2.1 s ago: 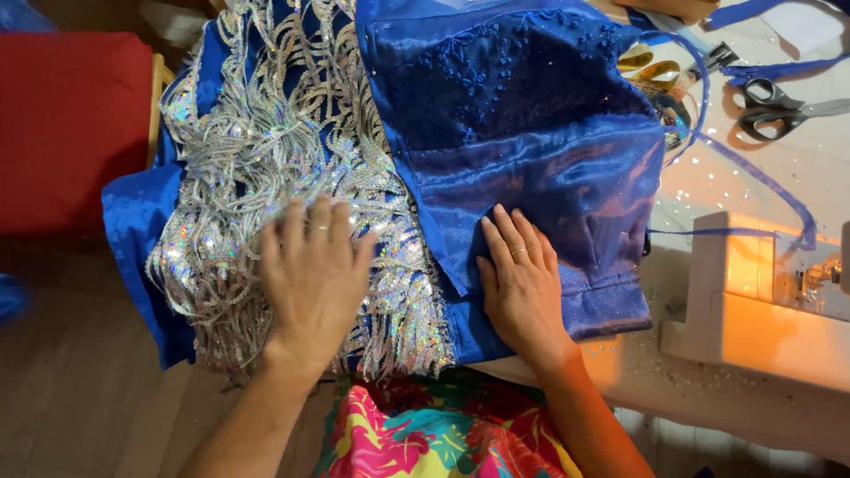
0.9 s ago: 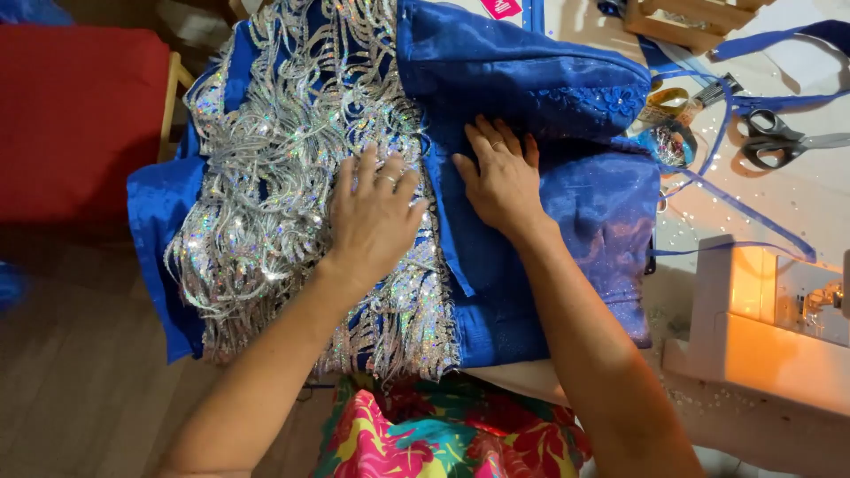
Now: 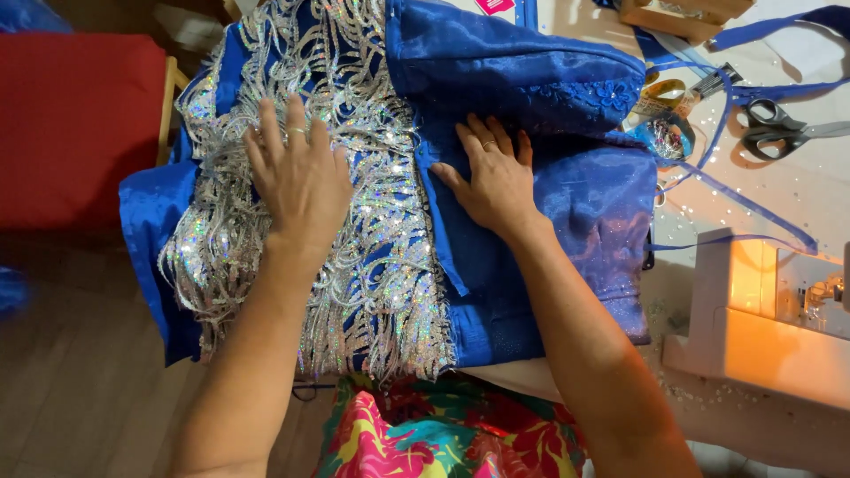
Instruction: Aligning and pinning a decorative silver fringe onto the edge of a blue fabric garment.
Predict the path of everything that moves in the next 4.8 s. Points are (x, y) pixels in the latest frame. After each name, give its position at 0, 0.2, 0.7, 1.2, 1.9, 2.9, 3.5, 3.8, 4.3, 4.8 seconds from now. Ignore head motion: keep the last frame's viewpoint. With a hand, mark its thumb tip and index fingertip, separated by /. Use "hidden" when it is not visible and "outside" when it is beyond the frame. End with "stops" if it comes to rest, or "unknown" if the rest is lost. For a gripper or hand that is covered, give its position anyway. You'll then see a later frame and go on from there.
blue satin garment with silver sequin fringe: (414, 183) (414, 185) (412, 189) (413, 201) (414, 199) (412, 182) (414, 176) (417, 177) (416, 175) (409, 179)
left hand: (343, 149)/(334, 131) (407, 169)/(411, 156) (413, 215)/(419, 203) (430, 306)/(463, 280) (420, 378)/(428, 356) (456, 351)/(480, 339) (432, 385)/(466, 352) (437, 302)/(476, 265) (465, 254)/(473, 271) (478, 270)/(478, 276)
right hand: (435, 168)/(459, 129) (431, 170)/(459, 128) (488, 183)/(484, 165) (466, 373)/(488, 365) (481, 351)/(492, 350) (497, 369)/(509, 378) (476, 402)/(481, 388) (451, 356)/(492, 348) (460, 334)/(470, 323) (476, 301)/(481, 301)

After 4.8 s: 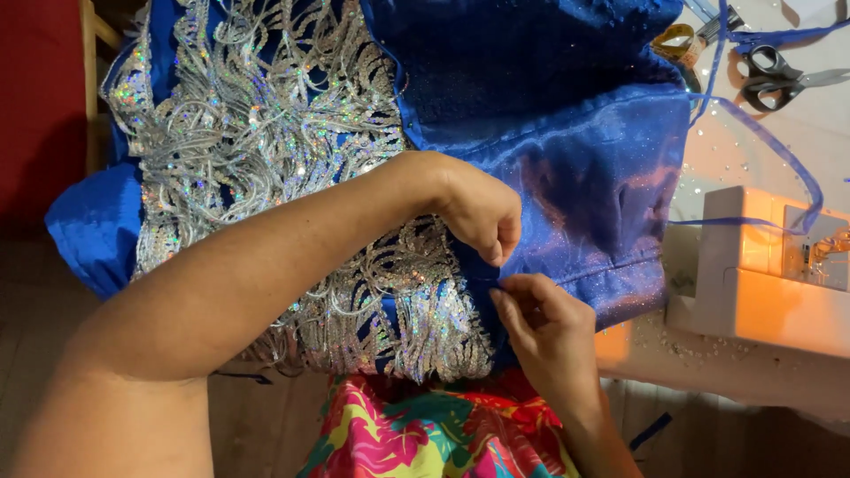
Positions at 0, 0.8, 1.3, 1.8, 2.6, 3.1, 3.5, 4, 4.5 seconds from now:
left hand: (495, 262)/(493, 266) (503, 258)/(503, 265) (497, 259)/(505, 265) (501, 259)/(504, 262) (487, 270)/(497, 267) (478, 277)/(467, 272) (465, 278)/(453, 275) (471, 271)/(454, 276) (480, 269)/(459, 274)
right hand: (494, 295)/(500, 295) (506, 280)/(507, 284) (503, 278)/(507, 275) (507, 273)/(505, 276) (504, 269)/(507, 273) (482, 283)/(479, 286) (513, 289)/(506, 281) (488, 280)/(481, 282) (494, 276)/(481, 291)

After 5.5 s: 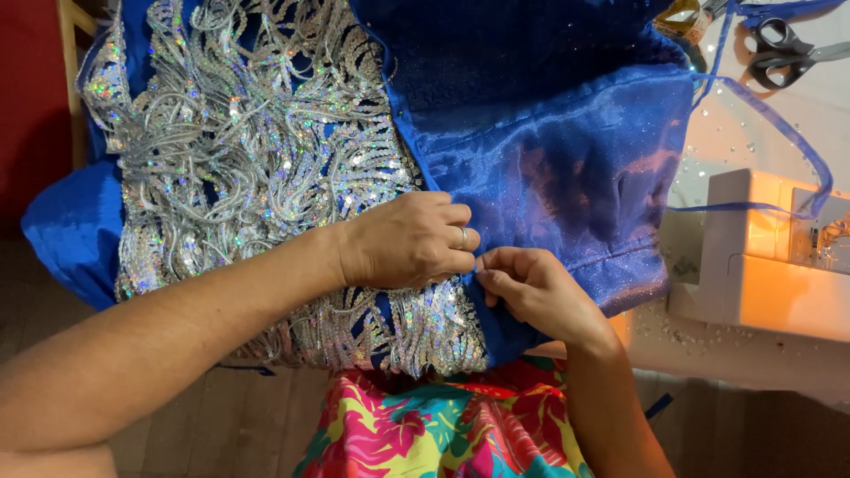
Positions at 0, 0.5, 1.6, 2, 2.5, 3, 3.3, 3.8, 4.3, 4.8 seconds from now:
left hand: (472, 259)/(455, 265) (464, 257)/(456, 259) (482, 245)/(479, 248) (461, 268)/(468, 262) (471, 269)/(463, 264) (468, 266)/(463, 260) (468, 265)/(465, 259) (468, 262)/(463, 258) (467, 263)/(460, 263) (474, 258)/(461, 264)
right hand: (486, 275)/(473, 282) (482, 284)/(473, 286) (483, 267)/(483, 262) (481, 264)/(483, 264) (486, 273)/(483, 264) (486, 267)/(481, 254) (480, 265)/(478, 255) (476, 264)/(476, 258) (486, 266)/(480, 260) (472, 280)/(480, 266)

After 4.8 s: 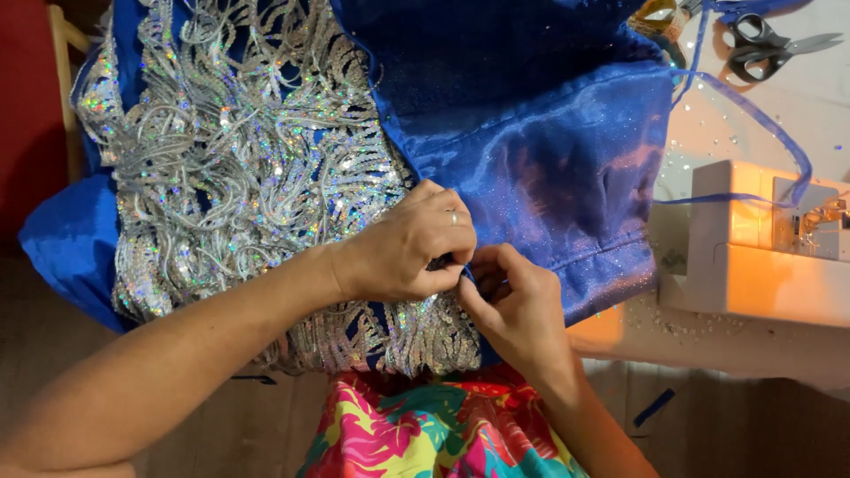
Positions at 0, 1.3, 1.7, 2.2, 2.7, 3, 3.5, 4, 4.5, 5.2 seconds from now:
left hand: (463, 259)/(451, 265) (480, 248)/(502, 254) (470, 253)/(490, 247) (458, 261)/(456, 263) (456, 250)/(454, 266) (426, 261)/(441, 277) (427, 266)/(433, 284) (425, 279)/(433, 292) (432, 283)/(427, 294) (436, 290)/(423, 295)
right hand: (462, 280)/(470, 266) (483, 267)/(489, 275) (471, 271)/(479, 269) (466, 275)/(483, 285) (465, 293)/(462, 282) (466, 292)/(456, 275) (466, 295)/(459, 282) (485, 277)/(480, 273) (463, 277)/(470, 275) (462, 275)/(469, 274)

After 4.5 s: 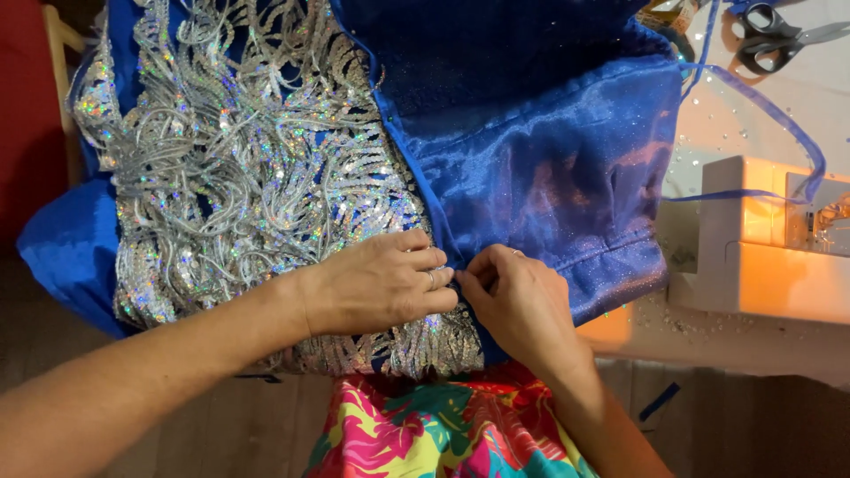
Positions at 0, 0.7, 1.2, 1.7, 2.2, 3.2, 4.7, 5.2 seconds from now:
left hand: (437, 287)/(433, 298) (442, 293)/(429, 299) (440, 283)/(432, 297) (463, 270)/(469, 263) (467, 269)/(467, 266) (461, 260)/(453, 266) (455, 266)/(432, 276) (457, 277)/(436, 284)
right hand: (468, 279)/(476, 277) (468, 277)/(475, 276) (460, 279)/(473, 276) (475, 274)/(476, 279) (475, 274)/(478, 279) (471, 281)/(476, 279) (460, 299)/(459, 292) (463, 315)/(455, 288)

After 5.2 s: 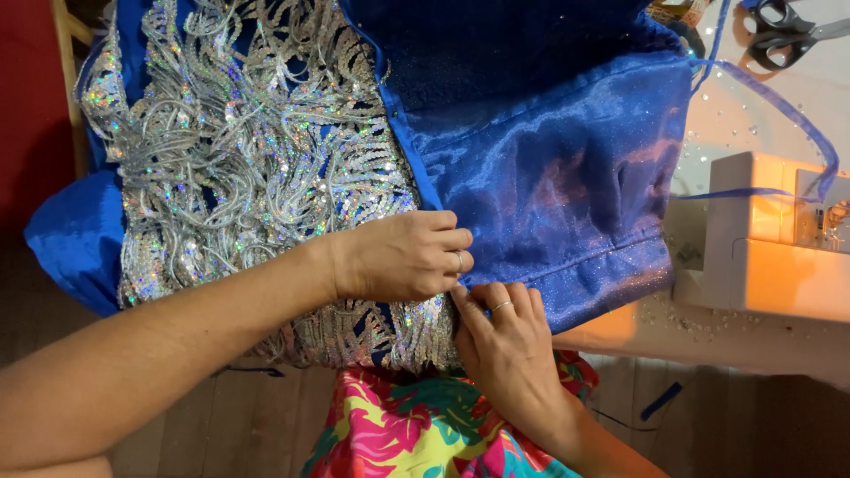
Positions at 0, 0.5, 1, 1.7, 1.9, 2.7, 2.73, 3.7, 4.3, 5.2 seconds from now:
left hand: (458, 276)/(438, 283) (445, 285)/(435, 286) (429, 288)/(442, 283) (431, 269)/(423, 229) (428, 266)/(429, 227) (427, 269)/(430, 211) (427, 269)/(428, 208) (415, 176)/(402, 111) (430, 180)/(401, 107) (435, 180)/(408, 108)
right hand: (464, 315)/(456, 288) (467, 322)/(454, 289) (477, 298)/(464, 279) (475, 310)/(448, 278) (473, 307)/(448, 277) (469, 311)/(444, 281) (469, 311)/(444, 281) (470, 322)/(437, 284) (468, 326)/(438, 282) (469, 332)/(442, 286)

